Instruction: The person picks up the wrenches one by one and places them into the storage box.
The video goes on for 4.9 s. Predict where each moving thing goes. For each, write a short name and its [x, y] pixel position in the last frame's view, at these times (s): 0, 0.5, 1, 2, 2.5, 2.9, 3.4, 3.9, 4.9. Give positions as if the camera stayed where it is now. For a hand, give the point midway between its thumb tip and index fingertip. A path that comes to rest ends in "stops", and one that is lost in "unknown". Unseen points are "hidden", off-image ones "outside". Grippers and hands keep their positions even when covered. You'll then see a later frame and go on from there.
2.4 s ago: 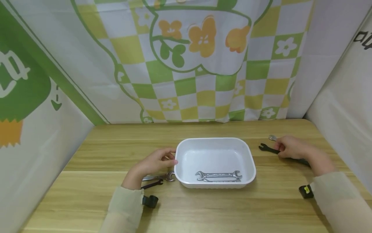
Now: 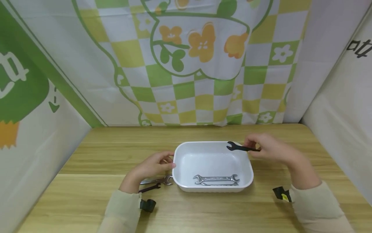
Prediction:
black combination wrench: [253, 150] [239, 153] [226, 158] [217, 163] [216, 164] [216, 167] [215, 167] stops
right hand: [240, 151] [226, 154] [214, 160] [205, 165] [203, 166] [203, 169] stops

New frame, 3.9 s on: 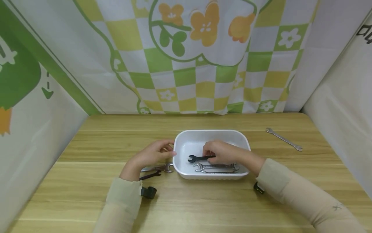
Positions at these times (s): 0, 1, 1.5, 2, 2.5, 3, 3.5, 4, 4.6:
right hand: [201, 159] [201, 159] [206, 157] [212, 148] [219, 142] [237, 129] [259, 121] [277, 123] [275, 131]

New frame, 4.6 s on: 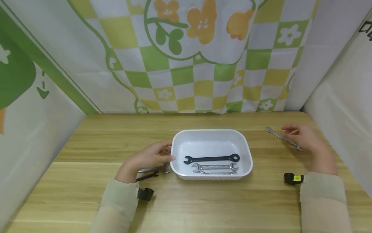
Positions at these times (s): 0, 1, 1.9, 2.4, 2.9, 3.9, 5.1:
small silver wrench: [284, 138] [283, 139] [282, 141] [282, 142] [282, 143] [280, 144] [274, 136]
right hand: [275, 130] [268, 136] [269, 142] [269, 142] [268, 143] [266, 143] [260, 136]

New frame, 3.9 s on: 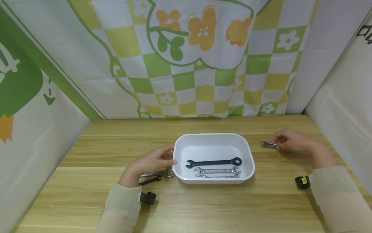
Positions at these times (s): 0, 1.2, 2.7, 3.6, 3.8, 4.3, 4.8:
small silver wrench: [282, 147] [275, 139] [247, 143] [223, 157] [221, 159] [220, 163] [222, 164]
right hand: [268, 146] [262, 139] [235, 143] [211, 156] [209, 159] [208, 161] [211, 164]

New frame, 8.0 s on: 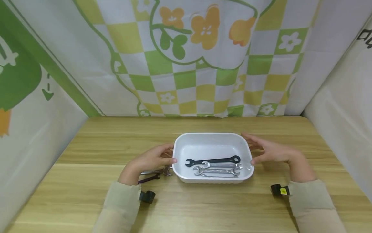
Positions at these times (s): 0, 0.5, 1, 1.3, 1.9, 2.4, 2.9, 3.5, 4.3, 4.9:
large silver wrench: [149, 173] [149, 173] [149, 173] [149, 173] [149, 173] [148, 173] [148, 172] [149, 170] [148, 169] [148, 165]
left hand: [173, 153] [161, 151] [145, 161] [146, 165] [141, 171] [141, 172] [139, 172] [144, 170] [141, 169] [140, 166]

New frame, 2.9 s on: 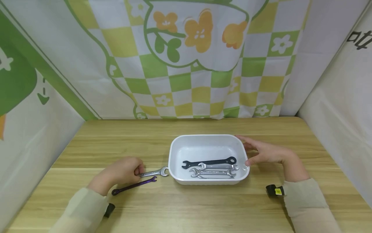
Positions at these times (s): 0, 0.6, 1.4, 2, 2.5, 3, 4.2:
large silver wrench: [144, 175] [145, 173] [144, 171] [144, 168] [144, 166] [142, 164] [142, 151]
left hand: [135, 175] [140, 172] [137, 172] [136, 168] [136, 167] [138, 166] [138, 152]

